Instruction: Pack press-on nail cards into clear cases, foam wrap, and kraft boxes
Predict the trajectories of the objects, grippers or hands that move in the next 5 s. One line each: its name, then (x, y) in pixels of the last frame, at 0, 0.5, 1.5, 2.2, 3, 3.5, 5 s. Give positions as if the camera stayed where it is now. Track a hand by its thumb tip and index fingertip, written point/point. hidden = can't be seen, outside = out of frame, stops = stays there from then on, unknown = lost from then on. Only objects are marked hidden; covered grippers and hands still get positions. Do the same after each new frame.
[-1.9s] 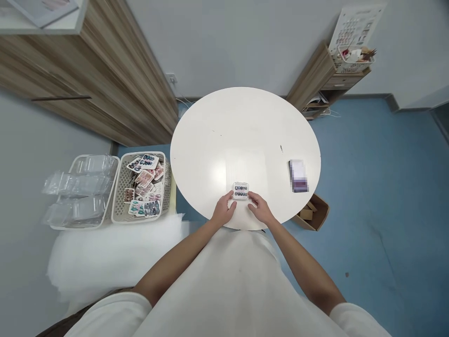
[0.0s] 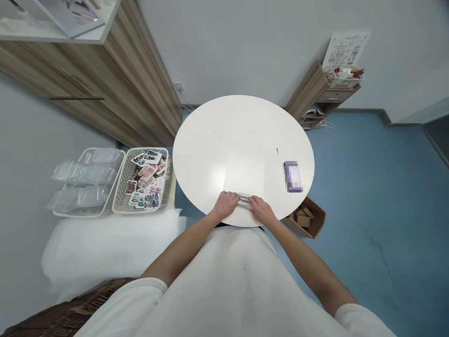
clear case with press-on nail card: (243, 199) (243, 200) (245, 195) (243, 198) (240, 187) (241, 188) (239, 193)
left hand: (236, 203)/(241, 199) (236, 201)/(239, 196) (240, 205)/(244, 191) (241, 204)/(242, 198) (224, 186)/(221, 179) (239, 204)/(242, 191) (236, 211)/(235, 197)
right hand: (252, 208)/(247, 199) (255, 202)/(250, 195) (253, 196)/(252, 188) (247, 203)/(245, 198) (256, 186)/(257, 179) (253, 190)/(255, 185) (247, 201)/(245, 190)

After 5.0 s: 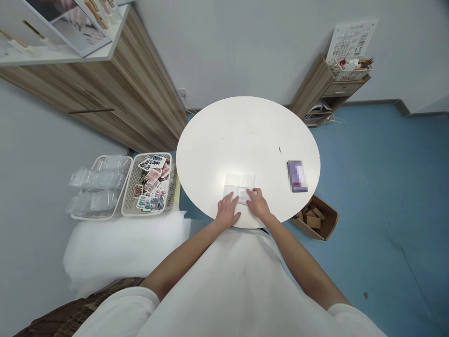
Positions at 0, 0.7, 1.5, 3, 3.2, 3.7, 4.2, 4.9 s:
clear case with press-on nail card: (241, 195) (235, 197) (241, 199) (239, 211) (239, 203) (241, 201) (241, 201) (213, 186)
white foam wrap sheet: (240, 189) (234, 191) (240, 191) (238, 207) (239, 201) (241, 201) (241, 201) (213, 186)
left hand: (238, 213)/(237, 198) (223, 199)/(220, 200) (241, 203)/(242, 204) (236, 215)/(239, 209) (235, 209)/(237, 204) (234, 206)/(233, 200) (231, 204)/(228, 200) (208, 195)/(206, 192)
right hand: (249, 202)/(247, 191) (244, 205)/(241, 193) (246, 197)/(242, 194) (242, 217)/(238, 212) (242, 207)/(240, 206) (247, 200)/(249, 190) (256, 206)/(252, 201) (220, 191)/(218, 186)

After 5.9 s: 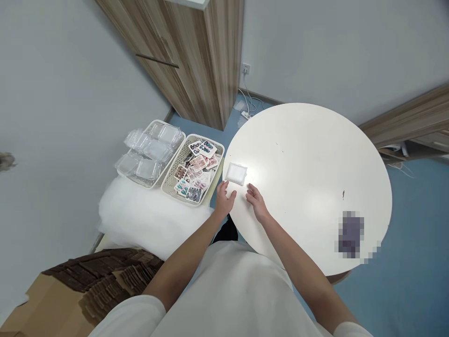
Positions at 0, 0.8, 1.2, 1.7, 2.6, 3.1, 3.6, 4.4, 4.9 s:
brown kraft mailer box: (46, 311) (46, 311) (46, 311) (46, 311) (65, 331) (60, 336) (92, 326) (217, 244) (291, 225)
left hand: (234, 192)/(229, 182) (247, 251)/(242, 241) (222, 271)/(218, 259) outside outside outside outside (164, 316)/(143, 297) (260, 237)/(258, 219)
right hand: (247, 194)/(249, 184) (265, 243)/(260, 236) (244, 254)/(241, 248) (128, 334)/(123, 309) outside outside/(75, 331) outside/(79, 305) unknown

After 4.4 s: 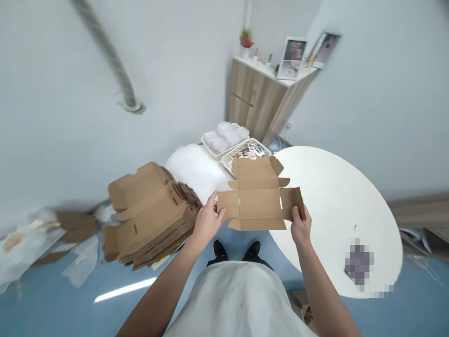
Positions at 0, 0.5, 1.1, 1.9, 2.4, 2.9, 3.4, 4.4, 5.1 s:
brown kraft mailer box: (258, 197) (317, 222) (313, 220) (310, 218) (311, 219) (307, 218) (305, 218) (302, 219) (309, 220)
left hand: (222, 211)/(218, 192) (285, 212)/(287, 198) (293, 224)/(291, 210) (288, 227)/(301, 216) (286, 229)/(303, 215) (269, 214)/(273, 196) (281, 211)/(279, 206) (278, 214)/(275, 214) (286, 232)/(294, 207)

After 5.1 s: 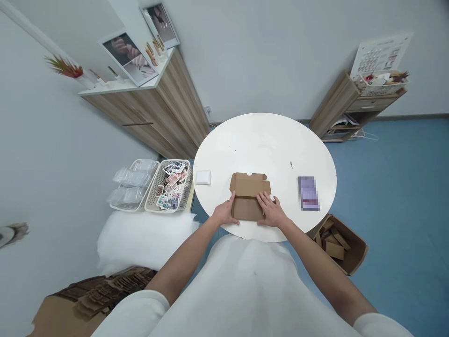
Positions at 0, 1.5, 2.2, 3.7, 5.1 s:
clear case with press-on nail card: (203, 177) (203, 177) (203, 177) (201, 176) (264, 191)
white foam wrap sheet: (203, 177) (203, 177) (203, 177) (201, 176) (264, 191)
brown kraft mailer box: (249, 198) (256, 196) (260, 189) (263, 182) (263, 182)
left hand: (240, 224)/(235, 194) (249, 223)/(245, 194) (252, 209)/(247, 198) (200, 182)/(198, 176) (266, 200)/(260, 194)
right hand: (257, 223)/(257, 196) (273, 210)/(274, 209) (273, 208)/(277, 200) (208, 180)/(213, 175) (270, 200)/(266, 195)

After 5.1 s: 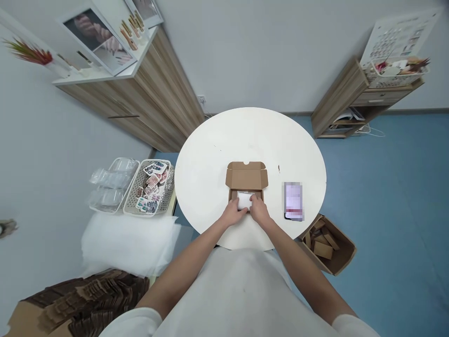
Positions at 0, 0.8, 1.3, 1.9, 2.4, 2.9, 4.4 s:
brown kraft mailer box: (246, 187) (246, 187) (244, 188) (243, 200) (243, 203) (243, 199) (238, 207)
left hand: (246, 209)/(243, 201) (218, 173)/(226, 179) (215, 174)/(228, 177) (212, 181)/(231, 184) (220, 188)/(230, 188) (227, 200)/(229, 194) (223, 209)/(224, 196)
right hand: (252, 208)/(249, 202) (277, 184)/(269, 186) (273, 179)/(261, 177) (269, 190)/(259, 188) (267, 193)/(260, 190) (259, 201)/(260, 195) (255, 212)/(256, 200)

